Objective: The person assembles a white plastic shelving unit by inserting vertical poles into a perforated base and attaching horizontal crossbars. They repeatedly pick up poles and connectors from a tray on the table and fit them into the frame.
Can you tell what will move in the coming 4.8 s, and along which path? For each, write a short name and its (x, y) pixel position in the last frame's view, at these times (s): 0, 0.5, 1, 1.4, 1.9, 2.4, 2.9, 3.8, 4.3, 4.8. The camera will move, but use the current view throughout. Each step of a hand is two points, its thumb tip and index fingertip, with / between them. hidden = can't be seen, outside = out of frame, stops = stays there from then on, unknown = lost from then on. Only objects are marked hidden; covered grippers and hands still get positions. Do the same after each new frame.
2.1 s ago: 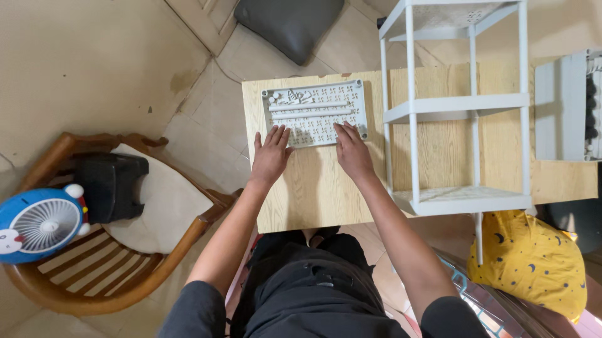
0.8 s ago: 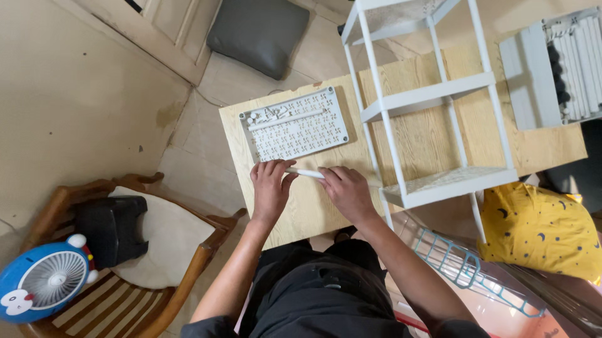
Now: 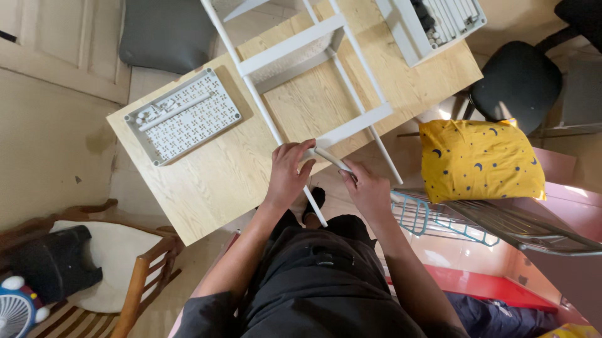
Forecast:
white plastic pole: (342, 165) (403, 156) (420, 157) (419, 156) (409, 153) (408, 160) (413, 159) (413, 154) (418, 151) (420, 150)
left hand: (313, 162)/(313, 142) (359, 137)/(360, 118) (380, 132)/(385, 102) (379, 124)/(386, 100) (378, 127)/(387, 103) (377, 132)/(391, 108) (378, 130)/(390, 105) (383, 126)/(395, 103) (388, 121)/(395, 104) (372, 127)/(383, 114)
right hand: (342, 173)/(345, 162) (399, 156)/(404, 148) (407, 150)/(410, 137) (406, 147)/(409, 134) (403, 147)/(405, 134) (403, 143)/(391, 148) (405, 135)/(390, 142) (400, 127)/(395, 142) (404, 135)/(409, 123) (409, 148)/(419, 133)

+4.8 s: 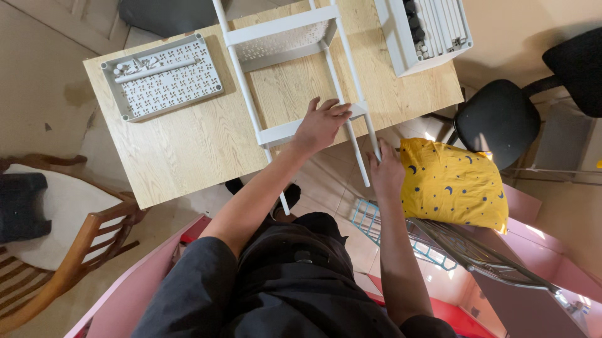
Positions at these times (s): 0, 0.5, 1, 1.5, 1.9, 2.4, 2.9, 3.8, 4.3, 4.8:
white plastic pole: (379, 157) (357, 170) stops
white plastic pole: (156, 70) (156, 70) (156, 70) (156, 70) (156, 70) (135, 87) (128, 93) (178, 185) (244, 196) (251, 200)
left hand: (335, 126)/(348, 116) (311, 142)/(319, 122) (233, 166)/(236, 144) (125, 153)/(121, 130) (95, 113)/(85, 91) (97, 105)/(96, 87) (80, 97)/(87, 88) (152, 174)/(160, 167) (203, 167)/(209, 152) (211, 148)/(230, 137)
right hand: (369, 153)/(381, 140) (359, 156)/(370, 140) (268, 167)/(272, 147) (151, 138)/(146, 120) (142, 90)/(141, 75) (146, 85)/(141, 74) (135, 93)/(135, 87) (165, 192)/(167, 179) (239, 205)/(243, 190) (245, 196)/(248, 181)

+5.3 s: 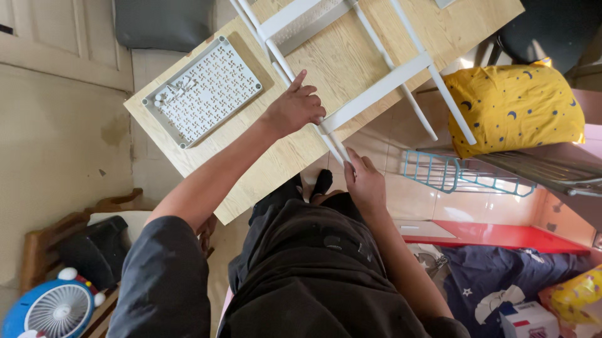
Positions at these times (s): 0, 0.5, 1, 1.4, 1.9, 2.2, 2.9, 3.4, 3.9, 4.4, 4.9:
white plastic shelving unit: (301, 17) (301, 17) (301, 17) (301, 17) (301, 17) (301, 17) outside outside outside stops
white plastic pole: (451, 104) (451, 104) (451, 104) (451, 104) (451, 104) (451, 104) (437, 72) (422, 92) (424, 95) (430, 109) (430, 109)
white plastic pole: (352, 164) (354, 165) (351, 164) (352, 165) (359, 165) (351, 160) (346, 141) (321, 132) (316, 130) (307, 128) (307, 128)
left hand: (317, 121)/(316, 116) (319, 120)/(316, 116) (314, 119)/(315, 123) (313, 120)/(315, 124) (321, 119)/(319, 122) (312, 126)/(335, 107) (353, 145)/(326, 122) (320, 134)/(305, 109) (314, 119)/(303, 92) (292, 140)/(280, 122) (229, 159)/(221, 142)
right hand: (346, 164)/(348, 148) (341, 152)/(344, 141) (341, 151)/(343, 145) (344, 142)/(337, 157) (346, 143)/(337, 146) (350, 152)/(354, 137) (447, 95)/(454, 72) (426, 113)/(425, 101) (423, 115)/(424, 101) (382, 120)/(392, 91) (261, 142)/(255, 121)

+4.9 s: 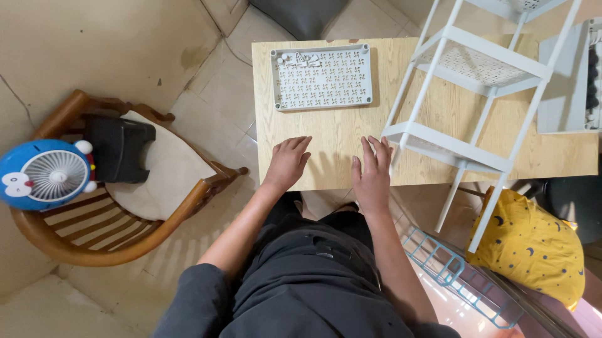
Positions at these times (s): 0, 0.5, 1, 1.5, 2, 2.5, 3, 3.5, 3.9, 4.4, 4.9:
small white plastic hook: hidden hidden hidden hidden (311, 64) (288, 104) (287, 133) (286, 132) (290, 130) stops
left hand: (307, 155)/(309, 137) (299, 119)/(298, 101) (299, 66)/(302, 52) (301, 61)/(304, 57) (304, 67)/(303, 67) (289, 117)/(288, 114) (277, 139)/(276, 138) (275, 141)/(275, 133) (272, 122)/(271, 115) (280, 75)/(280, 62) (287, 68)/(283, 65)
right hand: (355, 159)/(363, 140) (330, 121)/(337, 103) (319, 74)/(327, 59) (309, 69)/(317, 54) (314, 77)/(311, 59) (293, 119)/(289, 100) (291, 143)/(286, 127) (288, 143)/(286, 125) (300, 116)/(298, 105) (301, 76)/(300, 61) (297, 78)/(301, 68)

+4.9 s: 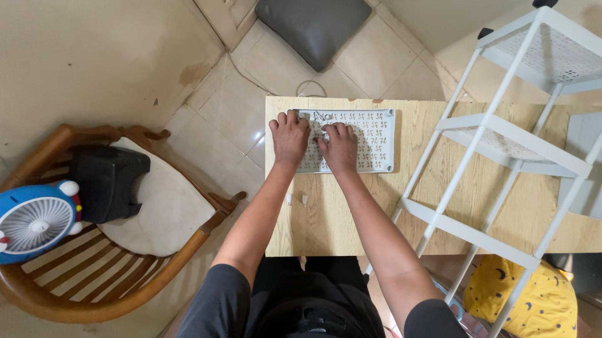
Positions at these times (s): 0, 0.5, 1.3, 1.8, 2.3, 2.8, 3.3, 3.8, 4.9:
small white plastic hook: hidden (310, 131) (293, 186) (300, 187) (294, 196) stops
small white plastic hook: (320, 131) (321, 133) (317, 190) (317, 190) (310, 196) stops
small white plastic hook: hidden hidden hidden hidden hidden hidden hidden (325, 132) (293, 235)
left hand: (308, 131)/(304, 127) (308, 137)/(305, 134) (291, 196)/(289, 193) (295, 195)/(293, 193) (295, 195)/(292, 192) (306, 152)/(309, 142) (318, 131)/(322, 121) (316, 133)/(319, 130) (290, 245)/(290, 233)
right hand: (318, 140)/(324, 130) (317, 138)/(323, 129) (313, 197)/(316, 190) (314, 199)/(317, 188) (317, 196)/(322, 184) (339, 144)/(340, 136) (334, 134)/(333, 118) (331, 139)/(328, 127) (294, 234)/(296, 229)

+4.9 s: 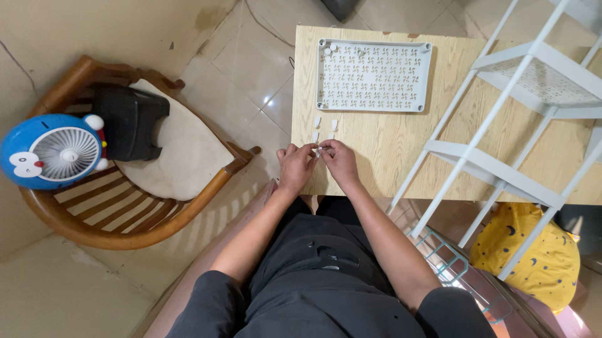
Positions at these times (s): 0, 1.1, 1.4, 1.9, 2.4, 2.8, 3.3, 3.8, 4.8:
small round white cap: (327, 53) (327, 53) (327, 53) (327, 53) (322, 53) (319, 53) (313, 53) (320, 55) (320, 53)
small round white cap: (333, 47) (333, 47) (333, 47) (333, 47) (333, 47) (332, 51) (331, 57) (323, 102) (321, 109)
left hand: (316, 159)/(316, 146) (320, 160)/(317, 146) (317, 143)/(312, 131) (320, 105)/(317, 89) (324, 75)/(323, 58) (322, 63)/(323, 52) (322, 66)/(322, 53) (321, 55)/(323, 46) (323, 54)/(323, 45)
right hand: (319, 150)/(321, 146) (342, 144)/(345, 139) (351, 125)/(354, 120) (354, 96)/(355, 91) (341, 74)/(339, 58) (334, 64)/(334, 47) (333, 60)/(332, 51) (319, 105)/(325, 97) (319, 114)/(321, 108)

